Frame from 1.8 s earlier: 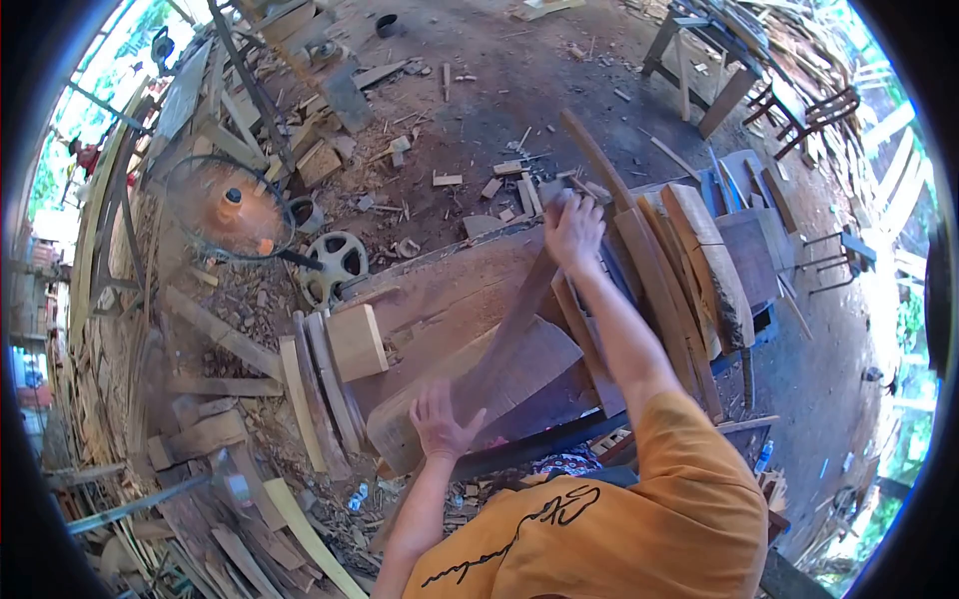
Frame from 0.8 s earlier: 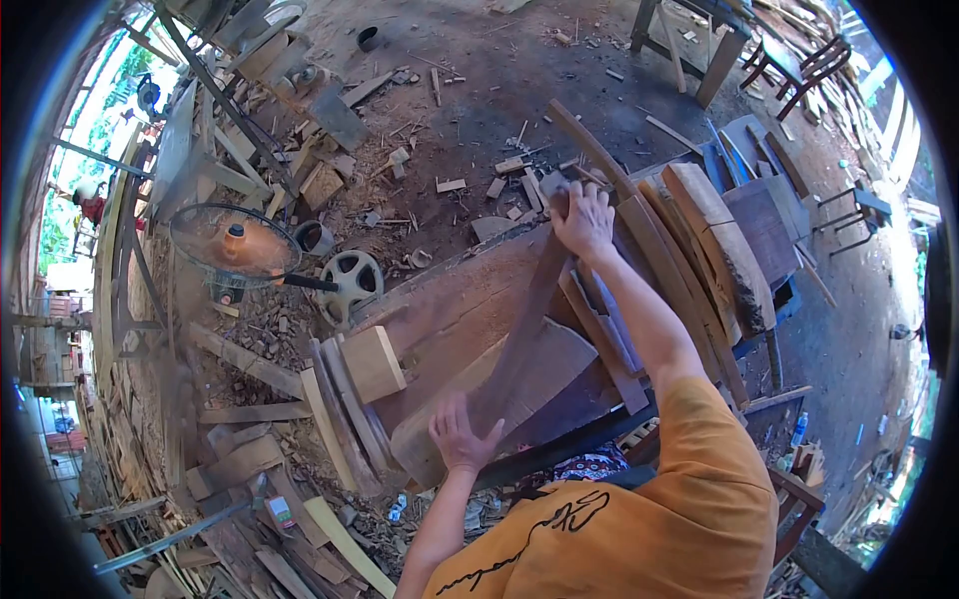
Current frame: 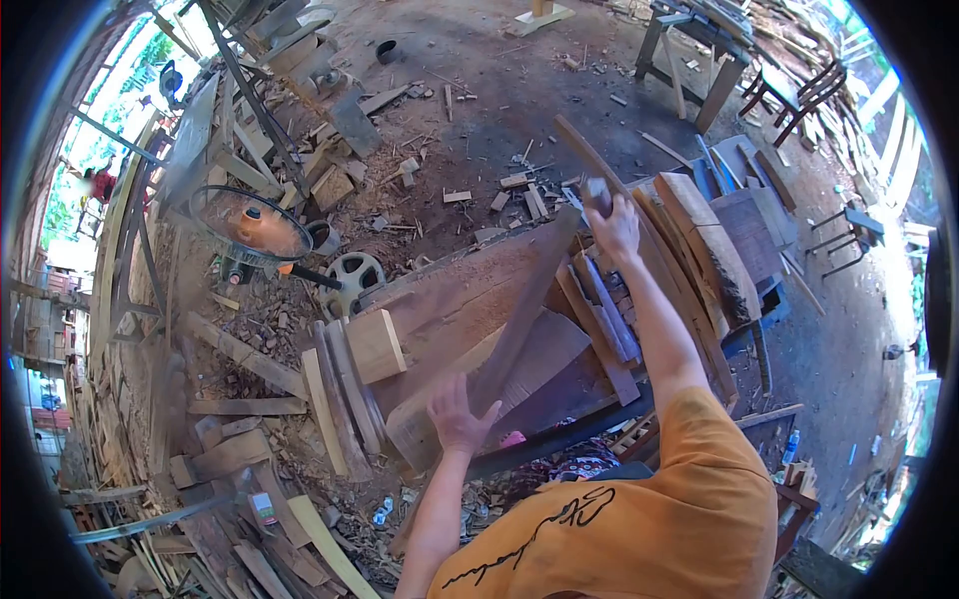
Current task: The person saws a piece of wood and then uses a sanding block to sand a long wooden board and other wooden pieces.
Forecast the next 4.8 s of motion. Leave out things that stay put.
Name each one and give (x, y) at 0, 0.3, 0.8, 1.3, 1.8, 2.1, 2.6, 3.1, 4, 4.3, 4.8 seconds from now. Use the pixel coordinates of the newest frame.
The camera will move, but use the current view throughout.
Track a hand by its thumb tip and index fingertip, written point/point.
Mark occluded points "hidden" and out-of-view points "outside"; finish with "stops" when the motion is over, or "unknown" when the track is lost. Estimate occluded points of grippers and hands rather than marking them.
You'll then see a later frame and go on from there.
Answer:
long curved dark wooden slat: (491, 374) (483, 398) (476, 392) (476, 391) (473, 399) (482, 374) (482, 375) (482, 381) (471, 386) stops
wooden sanding block: (602, 210) (619, 322) (567, 387) (472, 415) (571, 243) (486, 363) (468, 375) (469, 378) (567, 241) (499, 331) (474, 376)
left hand: (497, 406)/(460, 376) (480, 451)/(459, 426) (452, 462)/(446, 437) (453, 439)/(441, 420) (461, 422)/(445, 417) stops
right hand: (588, 213)/(611, 201) (605, 325)/(625, 321) (552, 402)/(574, 383) (464, 425)/(472, 401) (550, 249)/(568, 234) (495, 348)/(498, 326) (484, 353)/(487, 334) (478, 368)/(478, 348) (550, 246)/(567, 231) (498, 337)/(503, 315) (480, 358)/(489, 339)

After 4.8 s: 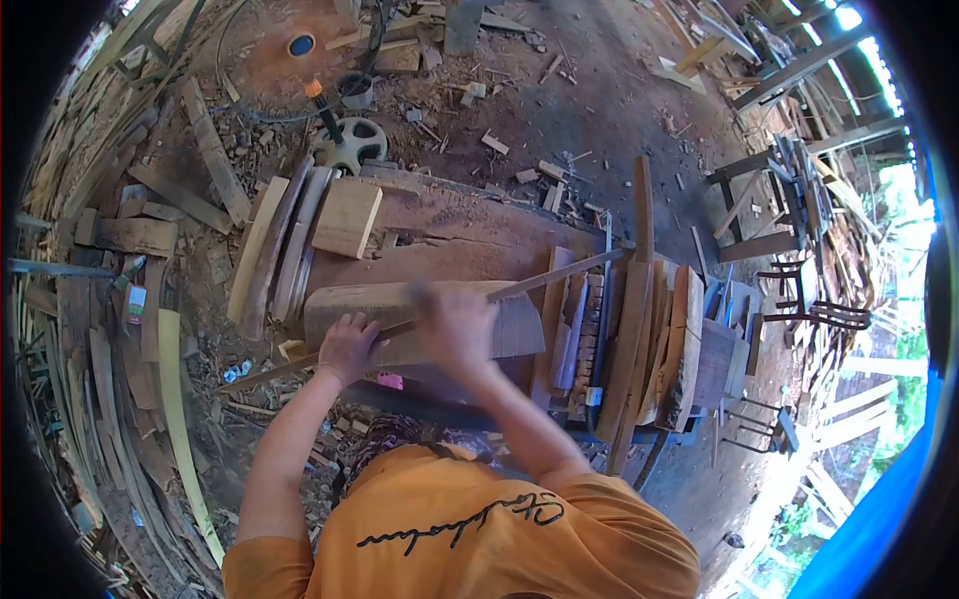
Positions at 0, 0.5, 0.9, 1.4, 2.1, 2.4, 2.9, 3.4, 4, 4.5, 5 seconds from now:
long curved dark wooden slat: (420, 320) (413, 324) (416, 321) (442, 325) (450, 321) (442, 318) (443, 316) (445, 310) (422, 325) (447, 307) (457, 293)
wooden sanding block: (432, 311) (420, 318) (642, 275) (584, 379) (505, 384) (502, 384) (499, 354) (504, 340) (488, 363) (414, 364) (406, 358)
left hand: (383, 344)/(371, 333) (382, 344)/(372, 331) (383, 344)/(372, 331) (400, 351)/(393, 330) (415, 365)/(415, 327) (338, 416)/(318, 379) (352, 419)/(333, 392) (400, 367)/(388, 334) (366, 412)/(354, 385) (385, 423)/(369, 404) (385, 404)/(389, 399)
right hand: (449, 299)/(470, 288) (440, 310)/(460, 297) (637, 252)/(659, 262) (591, 361)/(590, 364) (508, 369)/(519, 376) (502, 366)/(512, 371) (495, 337)/(512, 341) (494, 327)/(526, 313) (476, 357)/(508, 345) (401, 360)/(430, 341) (393, 359)/(420, 338)

